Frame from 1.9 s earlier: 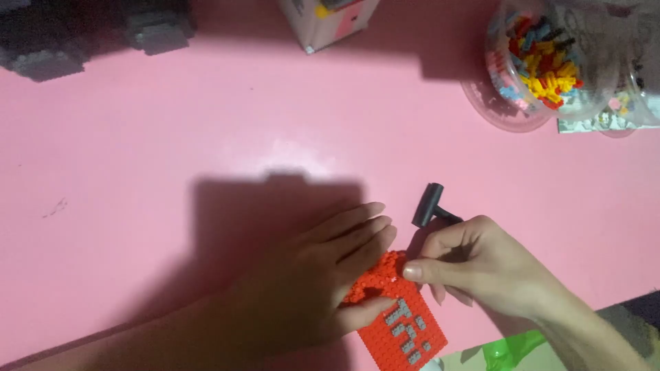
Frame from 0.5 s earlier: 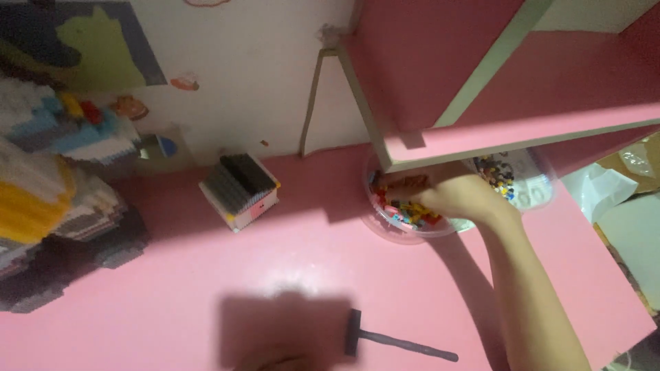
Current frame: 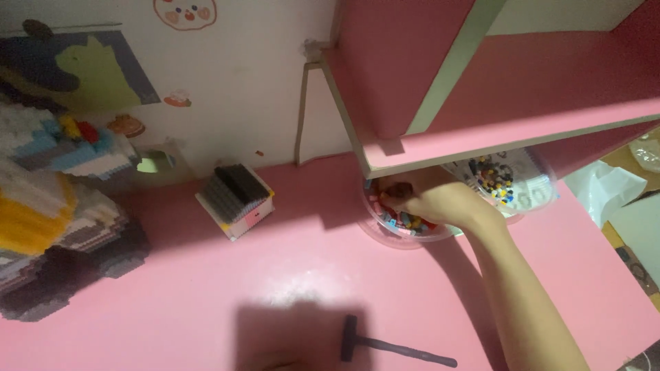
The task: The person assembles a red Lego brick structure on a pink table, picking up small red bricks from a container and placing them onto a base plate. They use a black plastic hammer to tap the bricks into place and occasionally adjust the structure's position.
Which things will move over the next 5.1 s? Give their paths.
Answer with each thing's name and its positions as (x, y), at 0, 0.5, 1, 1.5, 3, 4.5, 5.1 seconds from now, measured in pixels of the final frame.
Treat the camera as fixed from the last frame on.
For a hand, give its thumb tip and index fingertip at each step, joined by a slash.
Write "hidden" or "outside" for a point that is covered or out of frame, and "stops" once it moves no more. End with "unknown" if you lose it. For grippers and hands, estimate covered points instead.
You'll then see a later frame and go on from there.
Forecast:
small red brick: hidden hidden (427, 222) outside outside hidden hidden
right hand: (385, 196)/(388, 206) (384, 210)/(388, 216) (422, 223)/(431, 219) outside outside outside outside

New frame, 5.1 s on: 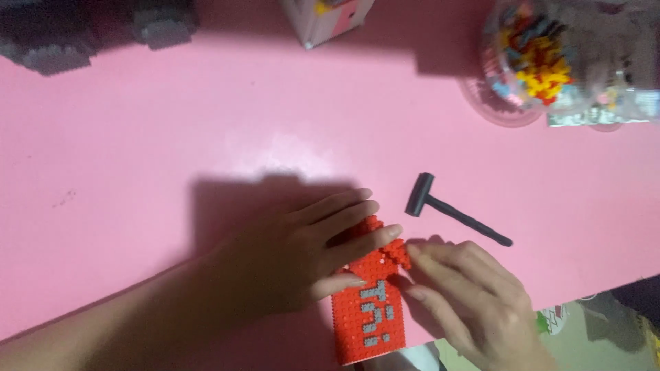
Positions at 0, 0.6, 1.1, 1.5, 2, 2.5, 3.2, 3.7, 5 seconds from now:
red brick structure with grey letters: (368, 294) (382, 289) (394, 282) (400, 280) (396, 259) (410, 226) (479, 210) (407, 250) (393, 257)
small red brick: hidden hidden hidden hidden hidden hidden hidden (565, 320) (372, 327)
left hand: (363, 284)/(389, 230) (370, 320)/(374, 239) (384, 305)/(330, 257) (392, 313)/(361, 241) (355, 270)/(366, 215) (326, 185)/(342, 153) (510, 192)/(508, 110) (385, 293)/(373, 203) (357, 263)/(358, 218)
right hand: (411, 294)/(411, 249) (364, 332)/(417, 266) (405, 318)/(420, 252) (400, 321)/(425, 259) (603, 75)/(594, 70) (547, 40)/(530, 40) (581, 55)/(563, 44) (571, 323)/(551, 309) (371, 342)/(376, 312)

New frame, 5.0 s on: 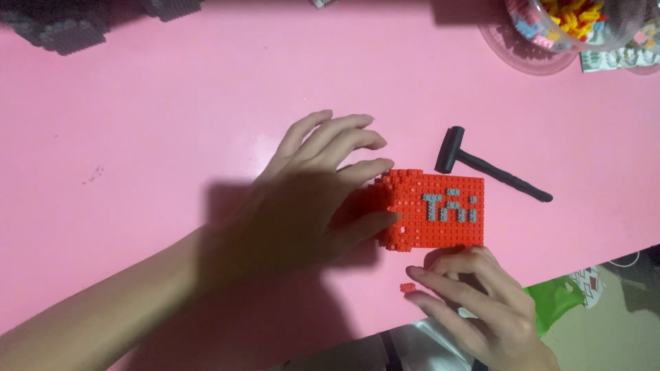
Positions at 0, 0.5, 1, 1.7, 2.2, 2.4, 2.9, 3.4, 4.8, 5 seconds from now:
red brick structure with grey letters: (425, 210) (423, 210) (416, 209) (418, 218) (420, 225) (419, 209) (496, 245) (503, 280) (418, 285) (416, 282)
left hand: (388, 219)/(383, 175) (390, 214)/(396, 171) (376, 179)/(365, 199) (383, 263)/(400, 201) (380, 290)/(392, 210) (383, 266)/(401, 198) (402, 267)/(451, 229) (452, 349)/(463, 286) (398, 265)/(409, 260) (399, 265)/(412, 257)
right hand: (408, 303)/(411, 272) (407, 286)/(409, 271) (403, 283)/(403, 270) (397, 296)/(425, 270) (405, 293)/(426, 269) (420, 286)/(479, 233) (491, 255)/(508, 225) (500, 282)/(506, 257) (420, 324)/(449, 271) (417, 311)/(443, 268)

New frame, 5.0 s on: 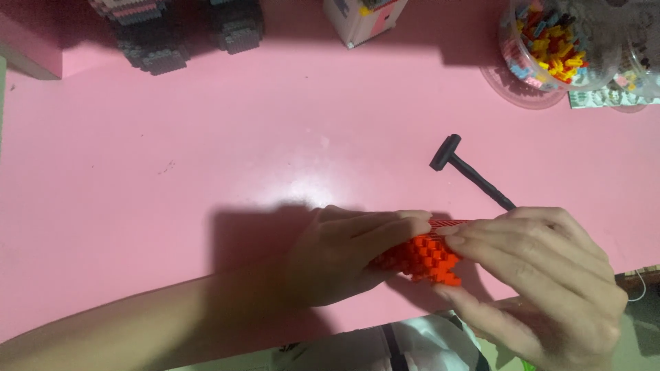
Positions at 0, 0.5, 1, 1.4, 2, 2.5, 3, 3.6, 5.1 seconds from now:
red brick structure with grey letters: (431, 253) (432, 253) (428, 245) (419, 186) (439, 225) (384, 219) (409, 182) (404, 173) (398, 173)
small red brick: (419, 275) (419, 275) (419, 275) (419, 275) (415, 282) (424, 283) (430, 244) (425, 251) hidden
left hand: (417, 243)/(428, 233) (405, 270)/(421, 240) (407, 237)/(417, 231) (391, 196)/(393, 209) (421, 251)/(410, 167) (388, 271)/(363, 230) (408, 279)/(406, 184) (387, 237)/(420, 191) (384, 223)/(407, 188)
right hand: (432, 275)/(453, 239) (448, 275)/(458, 272) (427, 258)/(440, 249) (467, 258)/(505, 202) (417, 296)/(423, 277) (435, 286)/(426, 274) (426, 269)/(442, 230) (411, 265)/(427, 239) (415, 238)/(411, 212)

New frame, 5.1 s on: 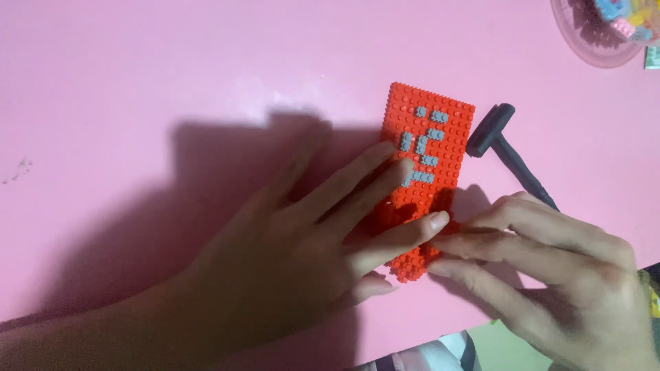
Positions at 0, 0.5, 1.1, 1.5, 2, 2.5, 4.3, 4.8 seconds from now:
left hand: (397, 261)/(439, 217) (387, 236)/(437, 216) (384, 232)/(437, 213) (386, 235)/(439, 215) (385, 236)/(440, 213) (386, 246)/(431, 208) unknown
right hand: (437, 279)/(436, 241) (432, 281)/(441, 244) (433, 277)/(438, 242) (433, 278)/(439, 243) (431, 277)/(438, 239) (415, 271)/(425, 254) outside outside

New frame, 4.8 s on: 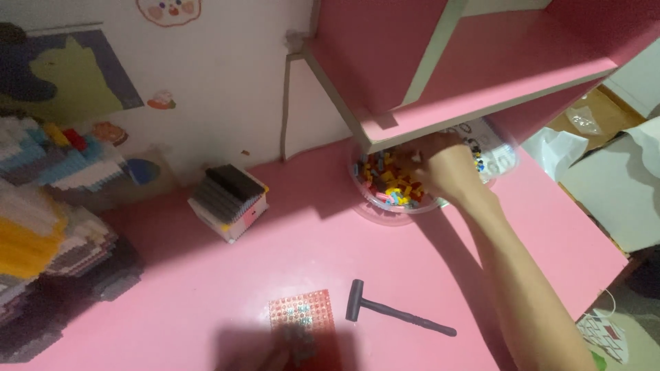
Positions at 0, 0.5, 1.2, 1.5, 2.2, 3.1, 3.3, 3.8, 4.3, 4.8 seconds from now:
red brick structure with grey letters: hidden (313, 360) (307, 368) (303, 369) (309, 363) (313, 360) (312, 360) (312, 361) (312, 360) (304, 367)
small red brick: hidden (418, 302) outside outside outside outside outside outside outside hidden
right hand: (404, 160)/(395, 151) (413, 307)/(420, 312) outside outside outside outside outside outside outside outside

